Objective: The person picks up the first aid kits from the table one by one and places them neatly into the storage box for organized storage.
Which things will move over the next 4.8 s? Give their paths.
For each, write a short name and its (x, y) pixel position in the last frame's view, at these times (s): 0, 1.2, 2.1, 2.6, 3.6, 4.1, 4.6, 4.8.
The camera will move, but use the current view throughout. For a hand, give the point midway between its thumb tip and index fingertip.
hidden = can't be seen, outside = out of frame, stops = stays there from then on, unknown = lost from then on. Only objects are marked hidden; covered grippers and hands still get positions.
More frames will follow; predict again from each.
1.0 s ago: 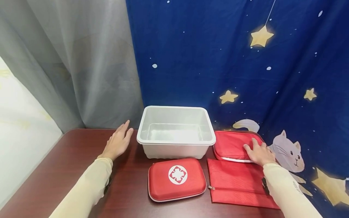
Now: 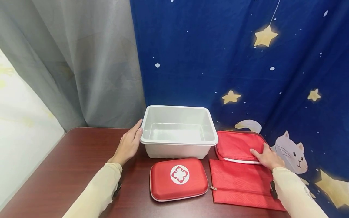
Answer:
red padded pouch with white zipper: (240, 146) (241, 146) (240, 146) (240, 145) (246, 139) (248, 132) (247, 128) (245, 125)
right hand: (256, 147) (258, 148) (265, 148) (266, 148) (273, 147) (274, 143) (273, 138) (270, 135)

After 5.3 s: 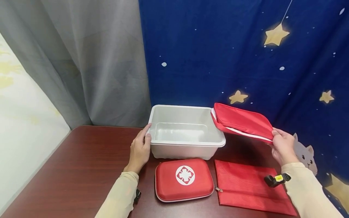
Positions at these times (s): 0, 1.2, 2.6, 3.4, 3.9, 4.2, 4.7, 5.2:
red padded pouch with white zipper: (243, 122) (217, 121) (196, 127) (195, 128) (189, 127) (189, 128) (182, 134) (182, 134)
right hand: (268, 128) (245, 119) (220, 117) (212, 118) (208, 121) (207, 121) (213, 119) (225, 120)

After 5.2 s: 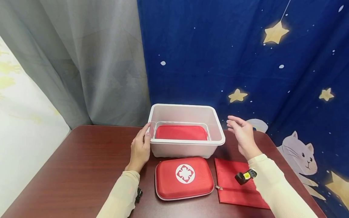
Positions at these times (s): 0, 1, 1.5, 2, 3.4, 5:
right hand: (225, 119) (242, 133) (247, 141) (257, 149) (263, 162) (253, 168)

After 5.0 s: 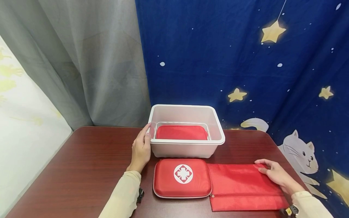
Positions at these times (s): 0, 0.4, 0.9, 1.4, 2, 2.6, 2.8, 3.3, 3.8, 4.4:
flat red zipper bag: (244, 187) (244, 187) (242, 189) (242, 186) (248, 174) (262, 162) (264, 154) (270, 137) (272, 123) (265, 105)
right hand: (254, 168) (252, 166) (251, 174) (253, 166) (260, 152) (271, 141) (277, 134) (285, 119) (289, 103) (283, 85)

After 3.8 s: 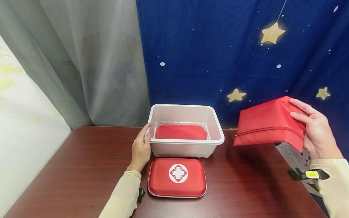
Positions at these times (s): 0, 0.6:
flat red zipper bag: (270, 124) (264, 106)
right hand: (288, 104) (282, 86)

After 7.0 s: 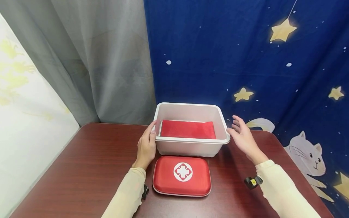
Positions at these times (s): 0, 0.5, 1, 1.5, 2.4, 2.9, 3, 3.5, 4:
right hand: (228, 122) (230, 129) (232, 135) (226, 146) (216, 158) (210, 162) (209, 163) (203, 164) (200, 164)

